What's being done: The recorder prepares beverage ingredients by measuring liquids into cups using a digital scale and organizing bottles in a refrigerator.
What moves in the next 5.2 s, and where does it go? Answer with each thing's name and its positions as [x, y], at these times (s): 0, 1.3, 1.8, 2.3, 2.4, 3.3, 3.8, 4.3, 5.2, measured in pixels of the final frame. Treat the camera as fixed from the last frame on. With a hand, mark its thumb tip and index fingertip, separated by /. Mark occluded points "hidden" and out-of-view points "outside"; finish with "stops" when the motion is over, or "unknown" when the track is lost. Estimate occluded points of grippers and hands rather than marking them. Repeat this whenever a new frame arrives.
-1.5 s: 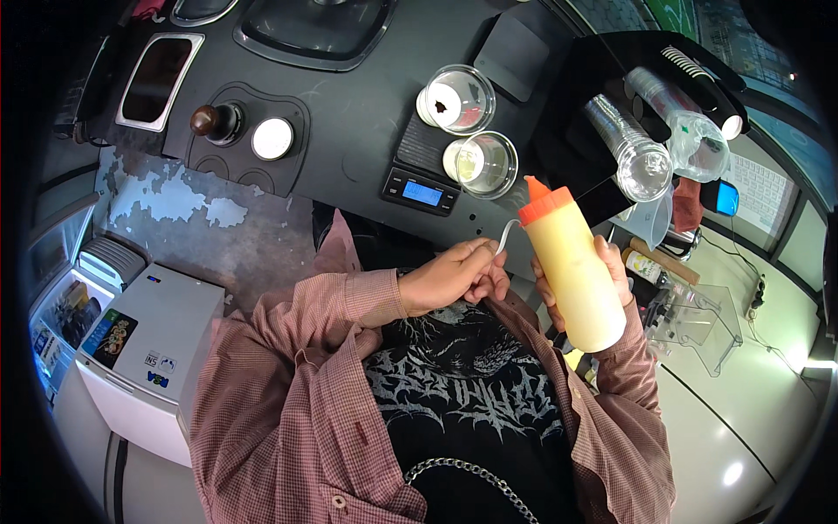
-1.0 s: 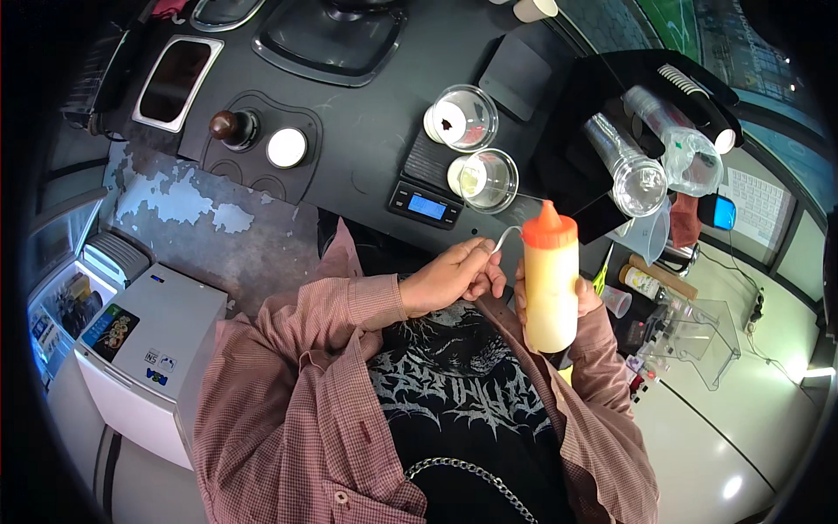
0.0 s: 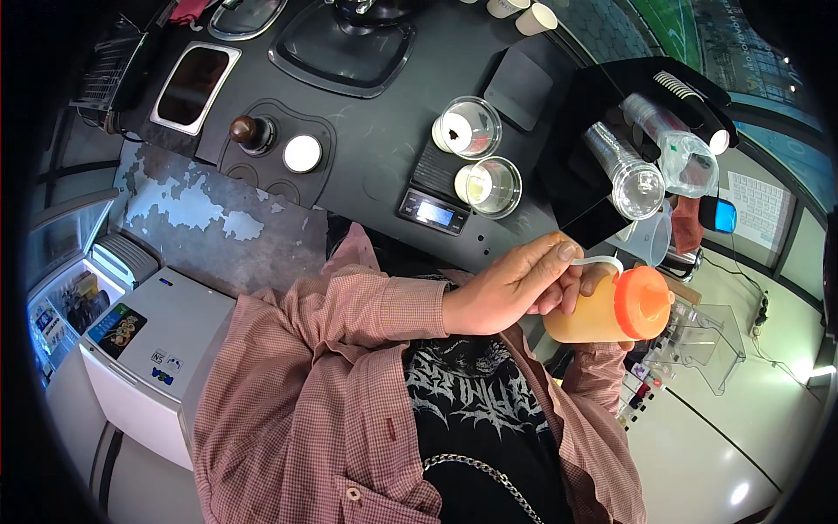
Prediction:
yellow squeeze bottle with orange cap: [609, 307] [546, 200] [555, 200] [560, 191] [558, 196] [559, 197] [566, 203] [577, 210] [562, 200]
left hand: [564, 246]/[582, 269] [478, 201]/[501, 219] [485, 194]/[508, 216] [485, 185]/[514, 213] [488, 188]/[515, 217] [494, 192]/[522, 222] [498, 194]/[525, 224] [508, 190]/[536, 228] [498, 192]/[528, 225]
right hand: [638, 345]/[584, 296] [562, 154]/[509, 192] [568, 153]/[515, 185] [576, 146]/[521, 183] [574, 149]/[520, 184] [576, 153]/[523, 186] [585, 159]/[531, 189] [621, 168]/[541, 198] [583, 156]/[525, 194]

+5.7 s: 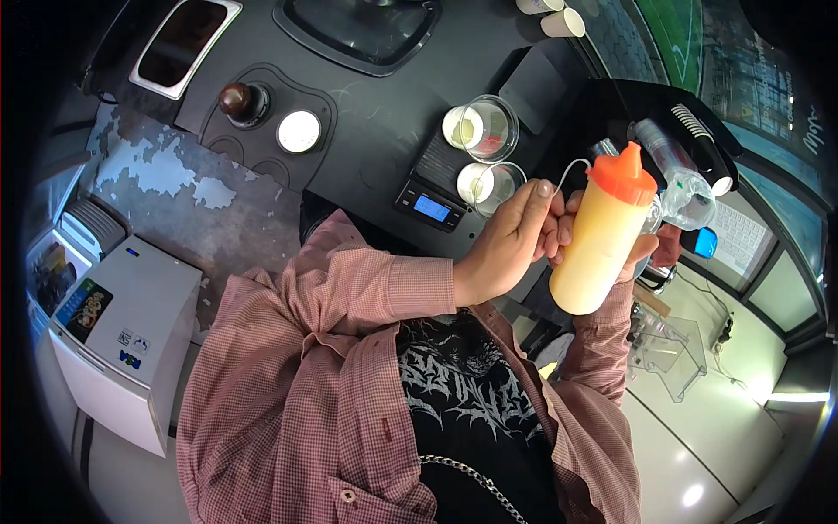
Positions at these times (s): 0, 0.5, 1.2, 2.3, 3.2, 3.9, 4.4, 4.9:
yellow squeeze bottle with orange cap: [604, 233] [603, 371] [442, 453] hidden hidden hidden hidden hidden
left hand: [542, 183]/[558, 217] [603, 286]/[598, 304] [450, 488]/[481, 495] unknown
right hand: [671, 246]/[571, 201] [564, 396]/[589, 323] [391, 439]/[466, 408] unknown

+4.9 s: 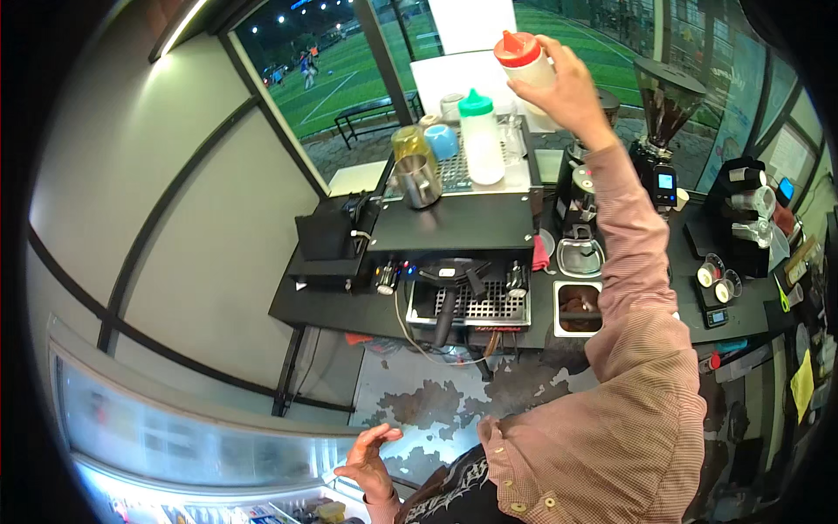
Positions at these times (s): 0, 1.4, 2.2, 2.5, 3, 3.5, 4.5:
white squeeze bottle with green cap: [481, 139] [481, 139] [481, 139] [485, 138] [488, 132] [341, 343] outside
left hand: [331, 477]/[384, 430] outside [251, 512]/[257, 478] [276, 499]/[285, 460] [323, 435]/[353, 398] [298, 397]/[319, 353] outside

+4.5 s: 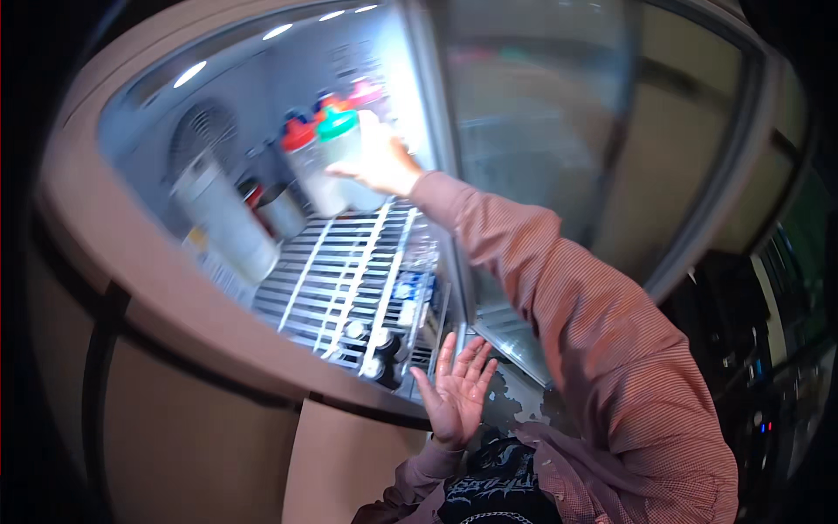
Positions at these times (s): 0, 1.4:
left hand: [410, 368]/[454, 336] [644, 404]/[640, 370]
right hand: [330, 168]/[361, 120] outside/[640, 523]

